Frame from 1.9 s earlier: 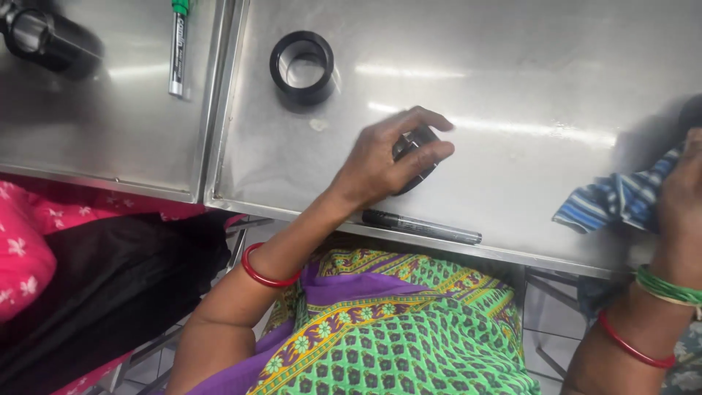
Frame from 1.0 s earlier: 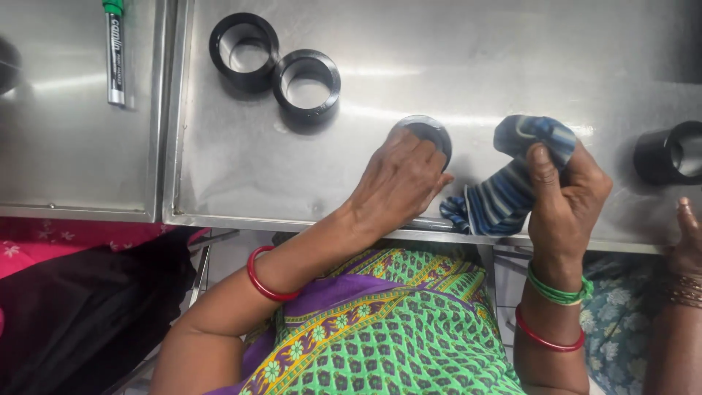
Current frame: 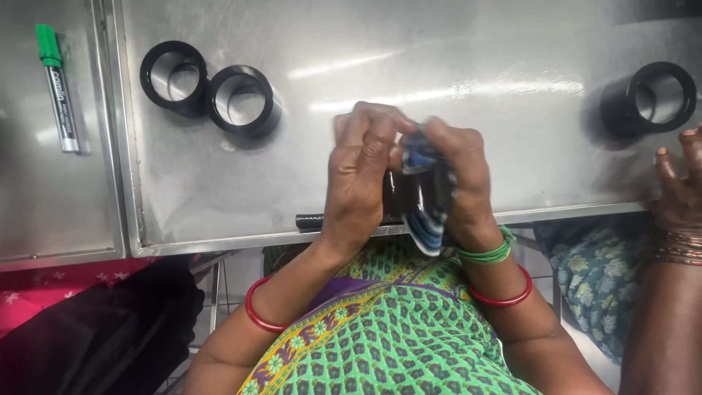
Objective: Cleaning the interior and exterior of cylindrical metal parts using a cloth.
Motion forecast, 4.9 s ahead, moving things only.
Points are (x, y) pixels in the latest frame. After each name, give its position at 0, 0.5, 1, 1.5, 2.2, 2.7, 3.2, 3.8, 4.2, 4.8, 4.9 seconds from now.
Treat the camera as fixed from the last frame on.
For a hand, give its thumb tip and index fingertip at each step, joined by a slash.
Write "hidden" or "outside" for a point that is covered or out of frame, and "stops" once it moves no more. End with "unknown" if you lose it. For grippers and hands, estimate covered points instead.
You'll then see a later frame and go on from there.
blue striped cloth: (424, 197) (414, 204) (488, 157) (571, 148) (516, 149) (431, 161) (410, 206) (416, 178) (514, 147) (491, 145) (484, 146)
black metal cylinder: (415, 193) (371, 161) (281, 191) (175, 129) (205, 129) stops
black metal cylinder: (649, 101) (649, 101) (534, 88) (466, 113) (389, 140) (412, 158) (379, 183) (374, 153) (378, 130) outside outside
black metal cylinder: hidden hidden hidden hidden (580, 84) (580, 84) (580, 84) (580, 84) (574, 74) (512, 84) (467, 95)
left hand: (378, 130)/(408, 145) (321, 97)/(372, 110) (246, 123)/(332, 139) (244, 117)/(180, 90) (428, 160)/(404, 160) (383, 130)/(407, 136) (367, 113)/(372, 110) (334, 125)/(374, 118) (424, 116)/(401, 86) (401, 86)/(396, 35) (430, 146)/(448, 95)
right hand: (437, 126)/(409, 160) (464, 126)/(398, 135) (435, 158)/(475, 146) (530, 136)/(537, 125) (520, 134)/(512, 115) (457, 99)/(425, 117) (406, 112)/(396, 158) (461, 118)/(416, 149) (559, 80)/(553, 105) (493, 104)/(505, 102) (485, 108)/(486, 101)

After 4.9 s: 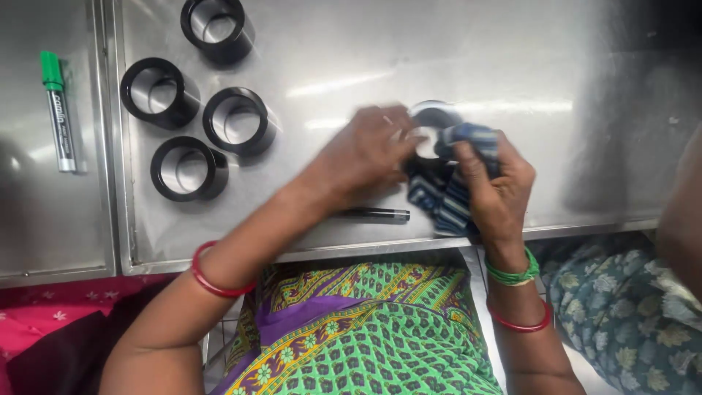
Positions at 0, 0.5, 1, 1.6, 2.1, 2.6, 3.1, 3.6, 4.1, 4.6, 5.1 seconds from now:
blue striped cloth: (455, 181) (457, 179) (370, 186) (398, 193) (428, 186) (547, 176) (435, 165) (439, 164) (366, 154) (408, 226) (404, 179)
black metal cylinder: (432, 137) (356, 160) (340, 198) (360, 231) (397, 170) (366, 125) (224, 64) (175, 85) stops
black metal cylinder: hidden hidden hidden (559, 125) (559, 125) (551, 129) (440, 116) (352, 154) (348, 190) (375, 209) (374, 194)
left hand: (407, 179)/(420, 133) (374, 133)/(372, 154) (329, 159)/(361, 150) (352, 163)/(370, 164) (350, 140)/(393, 141) (402, 147)/(382, 93) (267, 63)/(238, 2) (379, 196)/(369, 168) (363, 152)/(381, 158) (346, 148)/(381, 162) (355, 141)/(381, 156)
right hand: (454, 146)/(456, 139) (471, 161)/(464, 146) (372, 142)/(366, 146) (385, 171)/(384, 175) (455, 156)/(431, 166) (563, 116)/(584, 128) (438, 152)/(433, 128) (451, 122)/(449, 109) (353, 151)/(354, 131) (434, 142)/(387, 181) (452, 151)/(406, 171)

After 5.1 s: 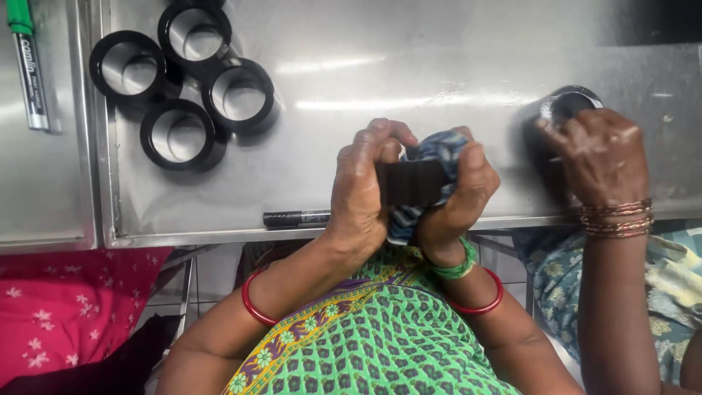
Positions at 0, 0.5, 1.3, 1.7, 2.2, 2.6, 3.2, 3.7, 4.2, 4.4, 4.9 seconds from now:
blue striped cloth: (430, 170) (437, 162) (537, 168) (508, 157) (442, 187) (456, 181) (429, 173) (423, 168) (399, 137) (404, 169) (467, 178)
black metal cylinder: (411, 183) (393, 161) (350, 196) (351, 170) (327, 98) (255, 57) (234, 55) stops
black metal cylinder: (566, 121) (566, 121) (566, 121) (521, 117) (454, 135) (471, 133) (399, 158) (410, 140) (387, 128) (389, 134) (429, 147)
left hand: (380, 126)/(405, 144) (358, 120)/(380, 106) (331, 98)/(439, 146) (347, 109)/(412, 118) (369, 125)/(363, 92) (290, 78)/(291, 52) (395, 194)/(410, 102) (395, 180)/(395, 98) (384, 166)/(381, 89) (388, 172)/(384, 91) (423, 201)/(441, 161)
right hand: (485, 144)/(431, 162) (435, 128)/(437, 155) (559, 116)/(553, 118) (518, 127)/(539, 121) (435, 162)/(455, 158) (453, 171)/(467, 161) (430, 166)/(437, 151) (416, 207)/(418, 189) (376, 143)/(410, 118) (379, 130)/(405, 117) (462, 114)/(481, 126)

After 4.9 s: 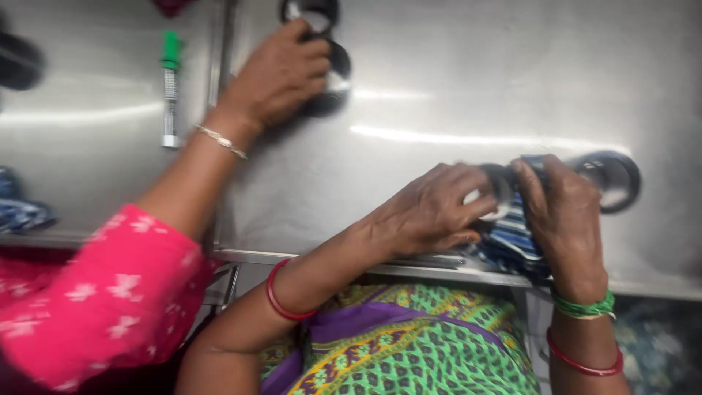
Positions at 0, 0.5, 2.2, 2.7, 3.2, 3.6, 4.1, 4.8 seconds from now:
blue striped cloth: (518, 225) (605, 227) (451, 209) (601, 196) (482, 173) (506, 196) (456, 176) (477, 230)
black metal cylinder: (485, 193) (473, 164) (417, 195) (178, 124) (162, 96) (160, 101) stops
black metal cylinder: (605, 182) (605, 182) (605, 182) (578, 167) (471, 166) (471, 179) (445, 197) (483, 230)
left hand: (472, 243)/(495, 207) (501, 180)/(480, 178) (412, 168)/(418, 159) (210, 130)/(183, 152) (206, 69)/(155, 71) (471, 223)/(473, 203) (436, 163)/(457, 167) (453, 173)/(470, 201)
right hand: (519, 164)/(536, 176) (642, 180)/(635, 177) (423, 201)/(445, 193) (604, 145)/(621, 143) (435, 176)/(463, 152) (489, 127)/(495, 141) (426, 219)/(432, 179) (511, 160)/(479, 193)

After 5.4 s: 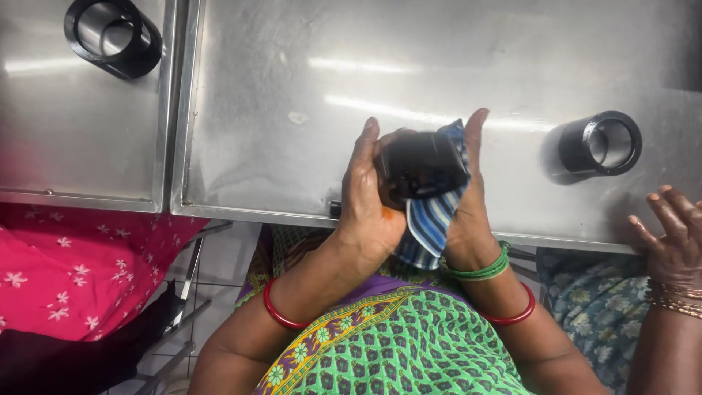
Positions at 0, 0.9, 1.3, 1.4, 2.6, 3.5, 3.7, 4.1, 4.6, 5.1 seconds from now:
blue striped cloth: (437, 208) (443, 210) (558, 186) (553, 177) (509, 171) (402, 104) (433, 125) (509, 179) (451, 111) (473, 181)
black metal cylinder: (419, 168) (402, 185) (326, 195) (307, 198) (61, 6) (61, 6) (61, 6) hidden hidden hidden
black metal cylinder: (600, 145) (600, 145) (600, 145) (545, 160) (417, 130) (399, 121) (408, 121) (416, 109) (437, 165) (463, 201)
left hand: (370, 116)/(408, 130) (368, 119)/(430, 124) (279, 92)/(411, 119) (256, 96)/(394, 126) (369, 144)/(365, 115) (401, 160)/(398, 64) (409, 168)/(402, 67) (428, 148)/(424, 134) (429, 130)/(449, 136) (430, 138)/(456, 139)
right hand: (483, 113)/(424, 138) (423, 207)/(455, 186) (564, 139)/(562, 145) (570, 129)/(559, 143) (528, 124)/(536, 149) (393, 143)/(392, 115) (420, 129)/(427, 107) (572, 125)/(553, 144) (423, 138)/(438, 111) (512, 117)/(466, 170)

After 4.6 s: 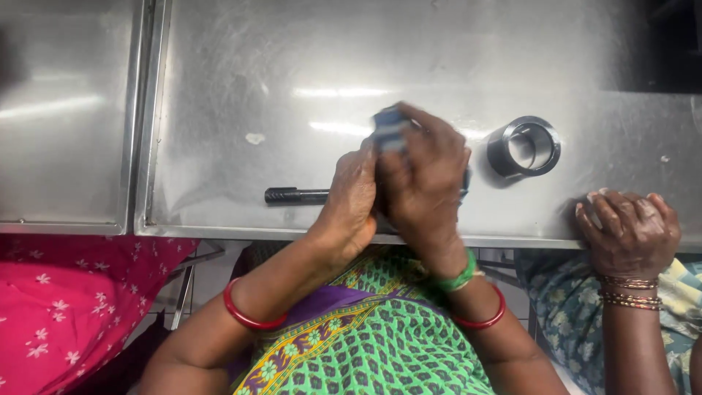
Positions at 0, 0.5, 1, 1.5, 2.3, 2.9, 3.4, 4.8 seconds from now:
blue striped cloth: (395, 132) (425, 193) (406, 187) (429, 190) (530, 179) (525, 283) (602, 262) (457, 219)
black metal cylinder: (389, 181) (411, 213) (382, 175) (385, 172) (226, 65) stops
black metal cylinder: (524, 148) (524, 148) (524, 148) (524, 148) (524, 148) (524, 148) (466, 168) (372, 156)
left hand: (383, 148)/(403, 152) (376, 157)/(401, 157) (327, 138)/(365, 135) (345, 108)/(391, 124) (503, 198)/(500, 130) (552, 186)/(529, 157) (452, 203)/(454, 173) (388, 201)/(386, 177)
right hand: (371, 157)/(385, 132) (453, 133)/(418, 183) (452, 129)/(401, 147) (449, 124)/(433, 148) (583, 185)/(581, 184) (562, 126)/(543, 101) (641, 177)/(619, 143) (451, 185)/(447, 193)

